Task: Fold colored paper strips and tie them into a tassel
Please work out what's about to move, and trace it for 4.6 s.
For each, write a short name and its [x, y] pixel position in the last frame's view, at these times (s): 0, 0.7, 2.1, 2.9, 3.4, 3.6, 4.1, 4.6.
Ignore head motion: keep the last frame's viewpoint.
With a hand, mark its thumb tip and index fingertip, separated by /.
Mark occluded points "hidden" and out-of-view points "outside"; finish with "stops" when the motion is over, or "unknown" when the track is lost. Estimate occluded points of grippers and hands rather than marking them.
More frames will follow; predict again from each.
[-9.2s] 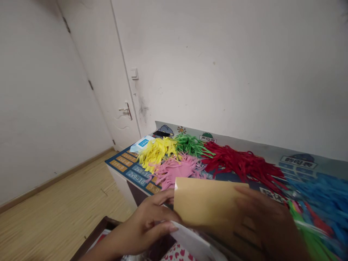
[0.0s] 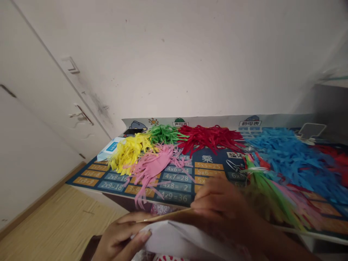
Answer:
tan paper envelope: [174, 215] outside outside hidden hidden hidden hidden [172, 162]
white printed paper sheet: [182, 241] [184, 240] [213, 246] [230, 237] [230, 236] [230, 234] [209, 257] [219, 179]
left hand: [149, 231]/[157, 226] [168, 215]/[171, 228] [197, 231]/[190, 251] [205, 234]/[209, 242] [208, 237]/[213, 246] [206, 240]/[211, 247] [193, 236]/[183, 256] [150, 144]/[154, 145]
right hand: [195, 209]/[192, 214] [202, 210]/[200, 205] [213, 210]/[216, 174] [214, 233]/[213, 235] [213, 233]/[212, 235] [218, 230]/[222, 233] [242, 255]/[242, 238] [249, 213]/[240, 200]

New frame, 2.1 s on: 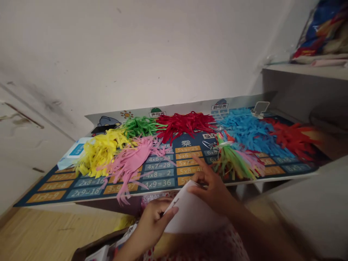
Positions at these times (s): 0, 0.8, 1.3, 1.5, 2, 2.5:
tan paper envelope: [177, 243] hidden hidden hidden hidden [147, 152]
white printed paper sheet: [193, 214] [207, 203] [208, 202] [207, 201] [192, 224] [193, 158]
left hand: [179, 207]/[175, 225] [188, 208]/[192, 213] [190, 209]/[195, 214] [188, 212]/[193, 216] [176, 212]/[170, 231] [118, 138]/[126, 139]
right hand: [191, 186]/[192, 155] [194, 204]/[194, 206] [194, 204]/[194, 206] [198, 201]/[202, 202] [217, 213]/[216, 201] [219, 180]/[212, 172]

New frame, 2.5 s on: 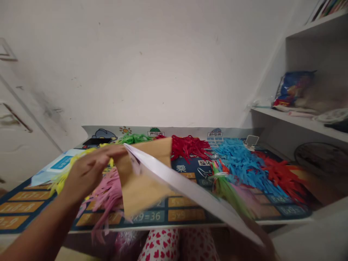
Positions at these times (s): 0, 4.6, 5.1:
tan paper envelope: [144, 178] [137, 156] [137, 156]
white printed paper sheet: [190, 190] [179, 230] [182, 232]
right hand: [215, 218]/[208, 207] [192, 248]/[186, 222] [195, 228]/[200, 209]

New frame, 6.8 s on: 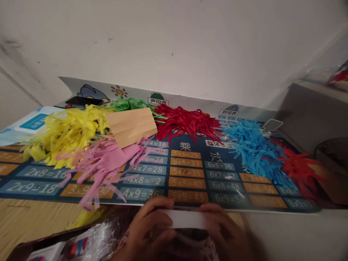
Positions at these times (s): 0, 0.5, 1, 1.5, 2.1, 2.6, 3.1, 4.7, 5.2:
white printed paper sheet: [186, 233] [190, 240] [182, 244] [188, 245] [191, 237] [184, 242] [184, 247] [192, 221] [178, 199]
left hand: [170, 229]/[171, 222] [171, 225]/[172, 218] [174, 244]/[179, 223] [175, 234]/[179, 225] [186, 225]/[190, 205] [201, 234]/[201, 212] [209, 236]/[205, 217] [183, 226]/[183, 220] [114, 118]/[107, 113]
right hand: [208, 225]/[202, 217] [207, 229]/[203, 219] [184, 235]/[174, 229] [187, 233]/[187, 227] [192, 240]/[192, 215] [188, 245]/[190, 234] [188, 247]/[188, 239] unknown

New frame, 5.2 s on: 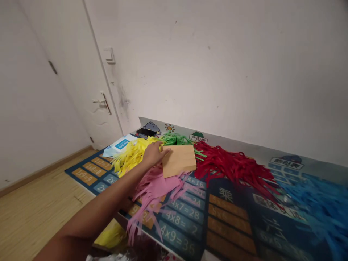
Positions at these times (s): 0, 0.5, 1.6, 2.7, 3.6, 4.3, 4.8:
tan paper envelope: [179, 160] [186, 155] [216, 199] [206, 223] [205, 202] stops
white printed paper sheet: [212, 257] [212, 257] [212, 257] [212, 257] outside outside outside
left hand: [168, 150]/[164, 145] [177, 166]/[181, 165] [197, 181]/[201, 183] [214, 197]/[215, 209] outside outside outside

